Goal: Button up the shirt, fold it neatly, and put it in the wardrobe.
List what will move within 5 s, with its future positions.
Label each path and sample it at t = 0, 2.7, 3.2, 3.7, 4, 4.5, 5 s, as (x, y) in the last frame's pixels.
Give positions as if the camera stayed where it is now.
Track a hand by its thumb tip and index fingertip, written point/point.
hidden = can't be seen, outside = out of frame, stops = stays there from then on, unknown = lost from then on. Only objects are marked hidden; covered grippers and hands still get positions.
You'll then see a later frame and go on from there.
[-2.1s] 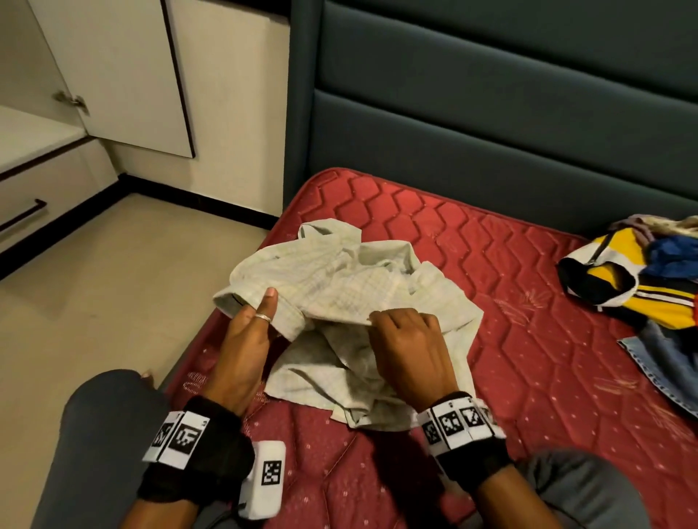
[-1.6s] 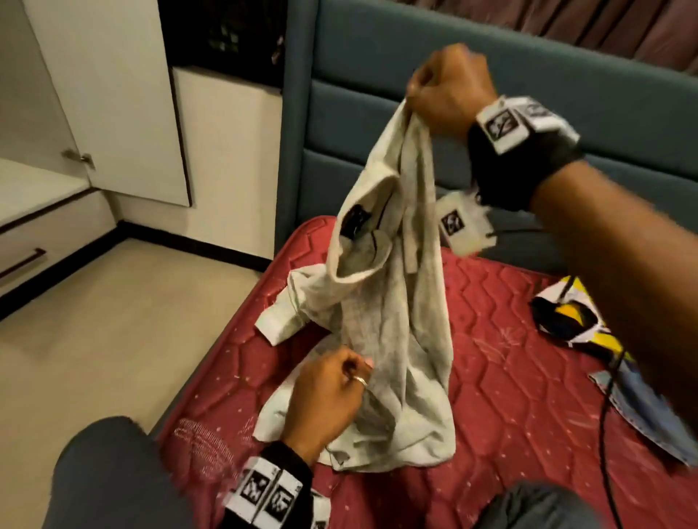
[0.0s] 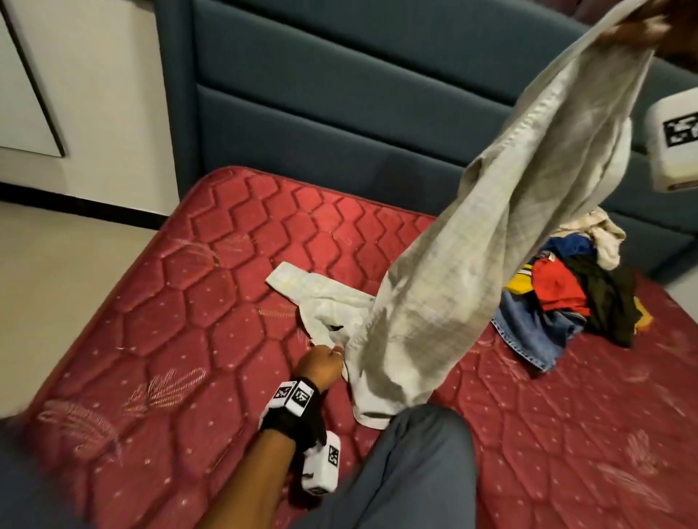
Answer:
pale green plaid shirt: hidden (406, 88) (321, 270) (318, 289) stops

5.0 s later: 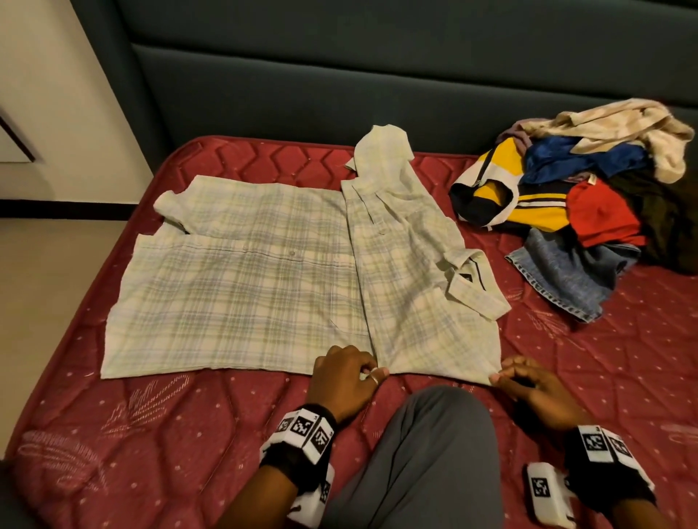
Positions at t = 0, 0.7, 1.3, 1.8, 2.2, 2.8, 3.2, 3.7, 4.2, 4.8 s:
pale green plaid shirt: (303, 273) (305, 277) (306, 267) (312, 256) (304, 259) (303, 279) (297, 274) (296, 277) (295, 275) (292, 272)
left hand: (390, 364)/(378, 370) (123, 242)/(125, 238) (175, 215)/(169, 195) (158, 212)/(154, 206) (142, 225)/(134, 255) (153, 245)/(137, 269) (139, 330)/(112, 366) (110, 353)/(92, 389) (191, 323)/(193, 294) (167, 282)/(153, 256)
right hand: (488, 378)/(497, 388) (356, 226)/(360, 234) (155, 252)/(160, 232) (170, 221)/(161, 213) (228, 214)/(229, 211) (417, 243)/(411, 241) (492, 316)/(491, 323) (474, 374)/(482, 377) (469, 300)/(475, 315) (352, 232)/(368, 229)

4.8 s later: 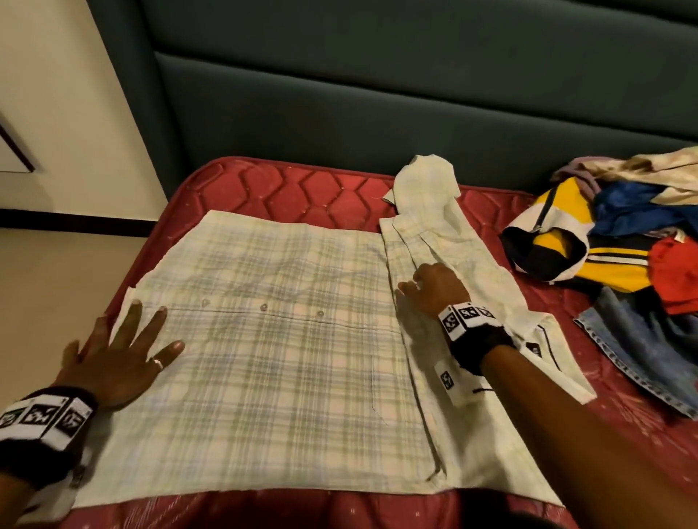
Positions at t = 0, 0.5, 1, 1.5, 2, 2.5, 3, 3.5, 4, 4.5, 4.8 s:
pale green plaid shirt: (327, 333) (323, 333) (325, 345) (330, 347) (331, 351) (331, 343) (331, 341) (331, 341) (331, 341) (333, 334) (350, 353)
left hand: (178, 348)/(162, 310) (179, 344)/(163, 310) (169, 374)/(183, 412) (186, 353)/(158, 344) (140, 388)/(126, 384) (124, 397)/(103, 387) (171, 434)/(175, 415) (246, 434)/(226, 366) (241, 398)/(220, 370) (283, 275)/(274, 230) (285, 287)/(274, 233)
right hand: (400, 285)/(416, 281) (386, 242)/(391, 238) (258, 433)/(281, 410) (419, 519)/(425, 494) (470, 462)/(472, 452) (458, 407)/(461, 398) (439, 382)/(442, 380) (355, 438)/(386, 392) (390, 390)/(406, 396) (447, 205)/(456, 214) (430, 210)/(439, 212)

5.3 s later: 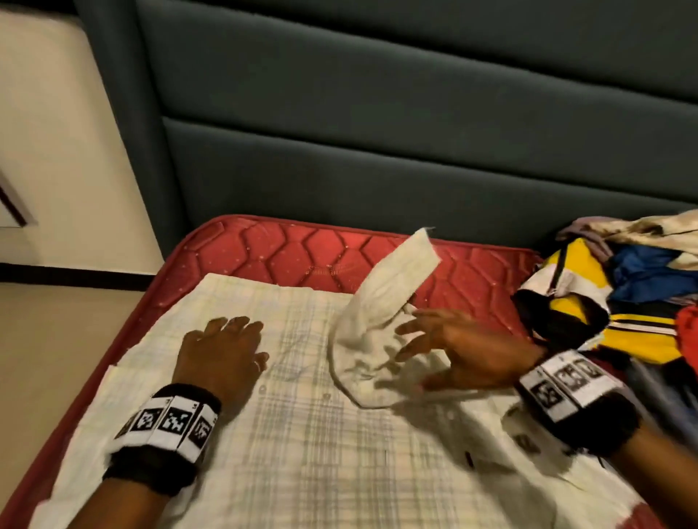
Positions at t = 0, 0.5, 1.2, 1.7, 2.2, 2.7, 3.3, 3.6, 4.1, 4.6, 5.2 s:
left hand: (265, 350)/(263, 317) (347, 390)/(367, 328) (159, 339)/(157, 358) (172, 309)/(166, 319) (146, 336)/(140, 354) (165, 322)/(157, 331) (167, 319)/(145, 355) (149, 318)/(125, 368) (131, 355)/(104, 375) (43, 433)/(22, 469) (63, 438)/(29, 445)
right hand: (419, 391)/(395, 363) (456, 405)/(454, 394) (453, 406)/(450, 384) (495, 407)/(491, 401) (489, 381)/(489, 374) (397, 313)/(394, 312) (468, 398)/(473, 378) (467, 412)/(474, 374) (469, 412)/(478, 376) (503, 451)/(507, 412) (504, 453)/(507, 415)

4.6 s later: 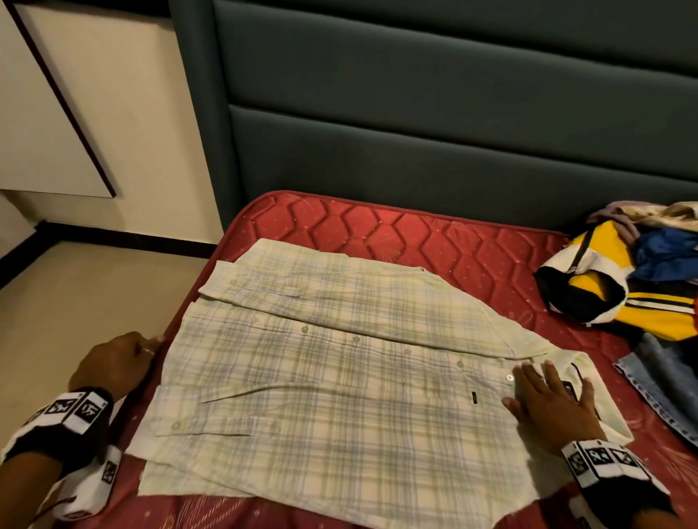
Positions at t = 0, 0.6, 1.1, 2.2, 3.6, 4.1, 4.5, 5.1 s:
pale green plaid shirt: (360, 360) (360, 360) (360, 360) (364, 364) (378, 341) stops
left hand: (154, 341)/(142, 363) (169, 343)/(146, 346) (344, 443)/(343, 386) (163, 510)/(188, 473) (225, 316)/(208, 316) (220, 324)/(198, 325) (196, 352)/(174, 370) (170, 375)/(164, 360)
right hand: (506, 395)/(515, 367) (507, 397)/(515, 370) (535, 450)/(524, 406) (552, 504)/(536, 474) (530, 401)/(550, 432) (474, 352)/(478, 365) (474, 381)/(495, 394) (518, 412)/(522, 419)

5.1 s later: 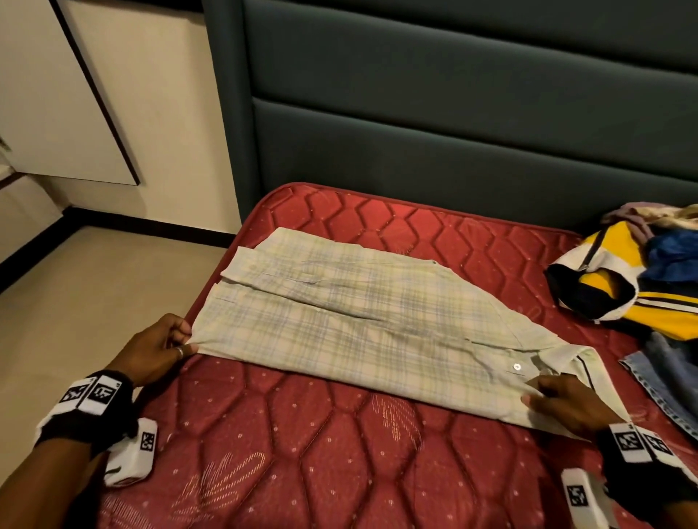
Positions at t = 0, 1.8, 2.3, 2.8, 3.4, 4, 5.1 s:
pale green plaid shirt: (387, 325) (390, 335) (352, 378) (352, 378) (341, 376) (351, 399) (362, 398)
left hand: (195, 350)/(189, 335) (212, 345)/(209, 333) (153, 365)/(136, 354) (274, 286)/(282, 257) (253, 282)/(245, 268) (188, 341)/(204, 334) (213, 297)/(195, 316)
right hand: (523, 400)/(526, 405) (520, 419)/(515, 406) (520, 397)/(548, 395) (406, 311)/(402, 275) (404, 302)/(402, 293) (428, 364)/(417, 355) (419, 355)/(434, 334)

